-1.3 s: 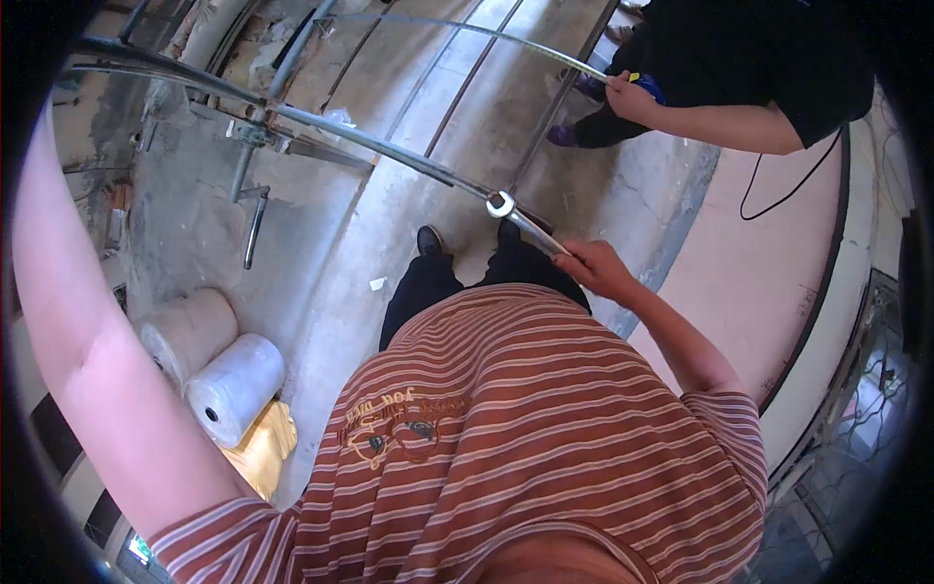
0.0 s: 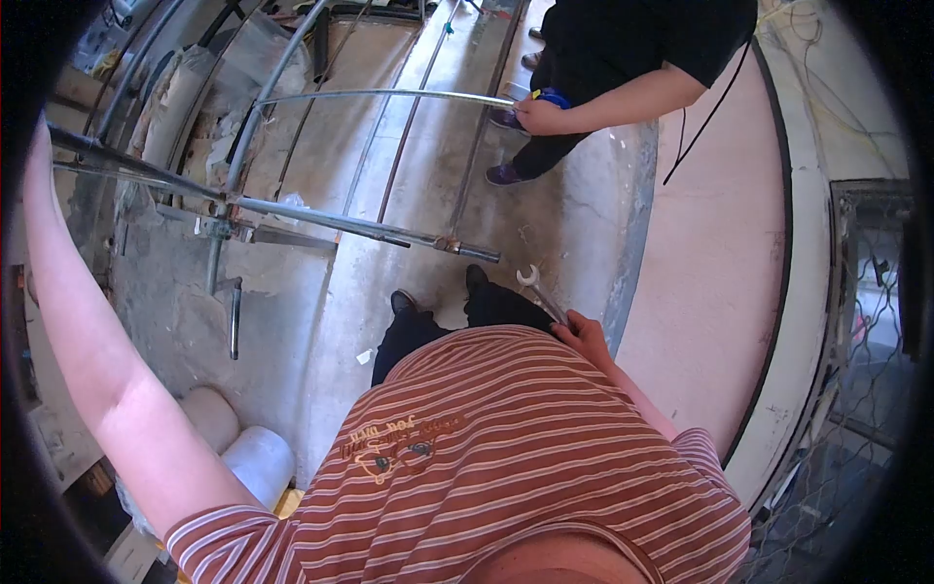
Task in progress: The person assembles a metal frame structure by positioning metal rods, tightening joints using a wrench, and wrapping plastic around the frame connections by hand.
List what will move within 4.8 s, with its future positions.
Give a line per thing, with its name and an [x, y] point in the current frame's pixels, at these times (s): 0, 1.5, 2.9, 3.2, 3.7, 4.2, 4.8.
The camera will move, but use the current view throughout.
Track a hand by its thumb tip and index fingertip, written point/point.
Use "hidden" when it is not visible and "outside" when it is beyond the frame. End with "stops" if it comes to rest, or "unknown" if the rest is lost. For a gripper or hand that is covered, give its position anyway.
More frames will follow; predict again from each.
silver combination wrench: [546, 298] [540, 275] [537, 296] [539, 286] [556, 267] [572, 246] [584, 218]
spoked metal rod frame: [231, 199] [239, 177] [205, 191] [208, 191] [235, 187] [234, 170] [244, 155]
right hand: [554, 326]/[566, 331] [550, 301]/[561, 303] [538, 322]/[545, 329] [538, 315]/[548, 328] [560, 297]/[570, 310] [577, 272]/[588, 287] [590, 243]/[599, 258]

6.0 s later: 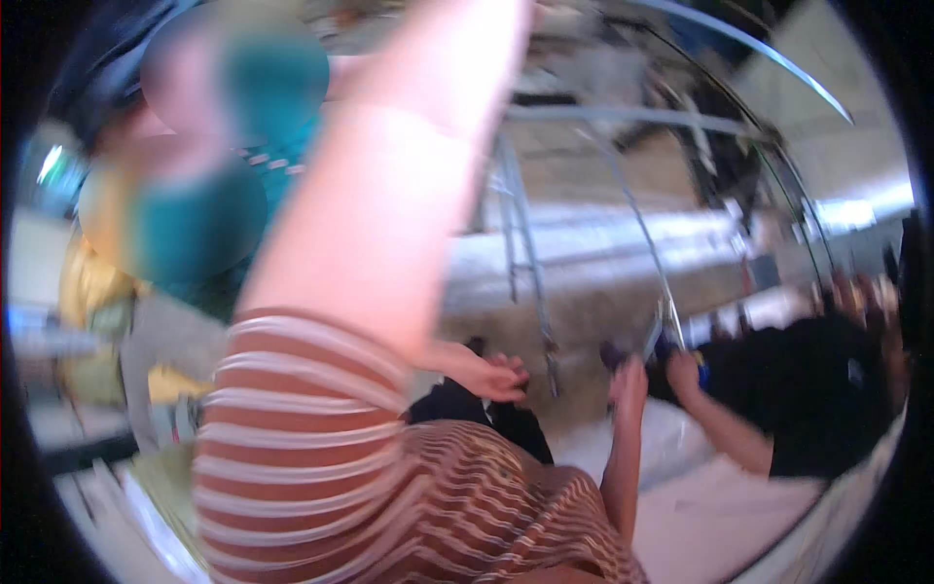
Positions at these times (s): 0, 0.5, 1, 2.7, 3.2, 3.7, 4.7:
silver combination wrench: [648, 340] [629, 394] [638, 387] hidden [630, 375] [627, 372] [626, 368]
spoked metal rod frame: [504, 114] [553, 112] [570, 123] hidden [531, 238] [562, 252] [528, 139]
right hand: [635, 355]/[625, 371] [661, 375]/[671, 374] [674, 351]/[686, 349] unknown

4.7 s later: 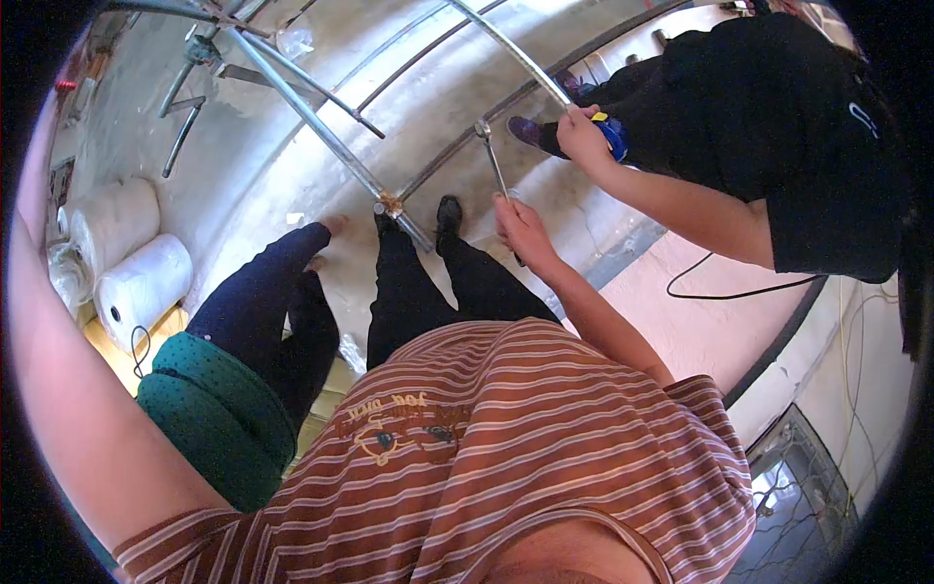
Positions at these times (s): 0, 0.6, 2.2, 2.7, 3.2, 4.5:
silver combination wrench: [499, 178] [509, 187] hidden [352, 260] [324, 300] [371, 325]
spoked metal rod frame: [233, 25] [268, 61] hidden [69, 137] [50, 178] [90, 136]
left hand: [258, 276]/[253, 250] [280, 372]/[270, 338] unknown

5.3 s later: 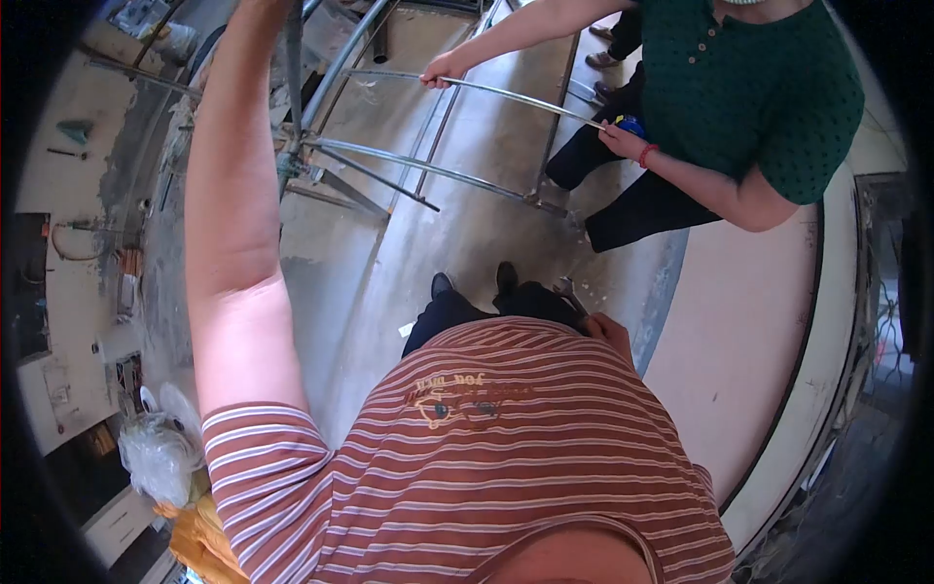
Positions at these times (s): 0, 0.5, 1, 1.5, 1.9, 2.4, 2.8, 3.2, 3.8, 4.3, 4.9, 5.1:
silver combination wrench: hidden hidden [558, 288] [426, 212] [488, 209] [574, 267] [568, 281] [495, 214] [453, 198] [427, 180] [432, 186] [436, 189]
spoked metal rod frame: hidden hidden [338, 114] [334, 144] [277, 146] [274, 133] [300, 132] [307, 125] [308, 121] [301, 120] [305, 130] [306, 133]

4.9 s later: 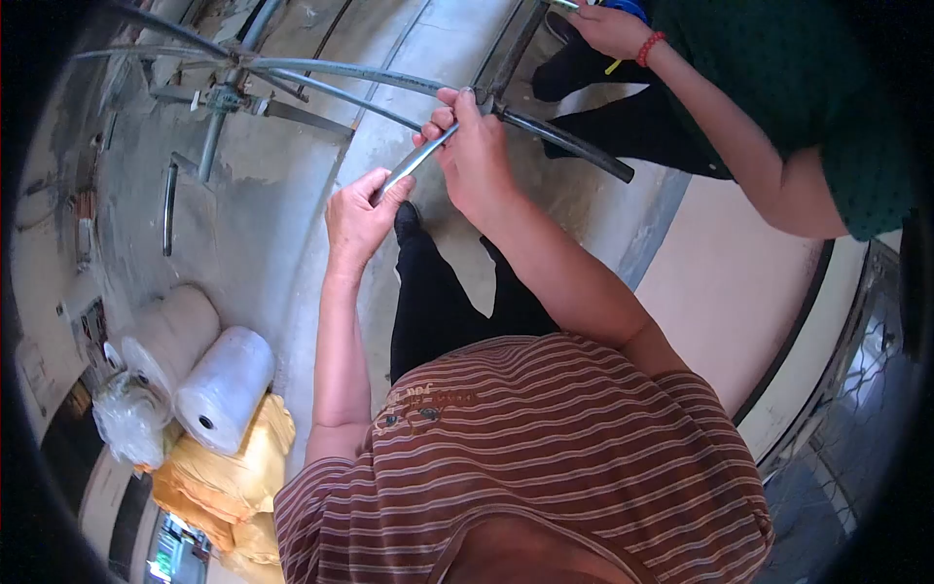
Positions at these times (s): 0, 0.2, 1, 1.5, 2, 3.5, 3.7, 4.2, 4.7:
silver combination wrench: [420, 155] [426, 160] [564, 166] [569, 117] [572, 69] [471, 189] [453, 173] [526, 189] [595, 192]
left hand: [410, 180]/[381, 199] [419, 188]/[389, 214] [562, 221]/[564, 196] [310, 303]/[313, 297] [319, 298]/[323, 291] [450, 159]/[456, 151] [439, 207]/[446, 204] [552, 225]/[550, 212] [534, 158]/[539, 156]
right hand: [461, 91]/[438, 96] [463, 92]/[442, 101] [463, 103]/[504, 134] [459, 112]/[507, 120] [512, 129]/[504, 101] [487, 122]/[467, 130] [481, 114]/[458, 121] [481, 114]/[475, 139] [540, 138]/[542, 146]

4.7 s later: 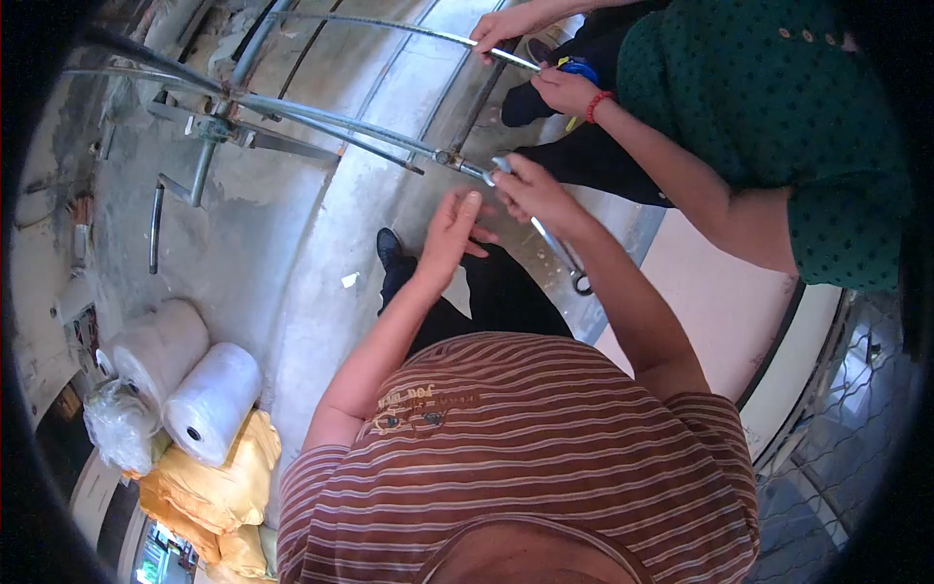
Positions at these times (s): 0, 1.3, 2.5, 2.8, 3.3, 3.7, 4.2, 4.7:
silver combination wrench: [543, 229] [449, 49] [550, 126] [534, 147] [553, 209] [569, 221] [565, 228] [559, 229]
left hand: [482, 199]/[491, 196] [328, 324]/[332, 318] [437, 181]/[429, 149] [469, 183]/[475, 154] [473, 183]/[481, 165] [476, 186]/[483, 166] [477, 184]/[484, 166] [483, 187]/[489, 171]
right hand: [490, 180]/[493, 187] [442, 90]/[446, 85] [462, 119]/[463, 115] [500, 159]/[503, 152] [577, 247]/[576, 227] [591, 270]/[588, 249] [585, 275]/[581, 257] [580, 276]/[577, 257]

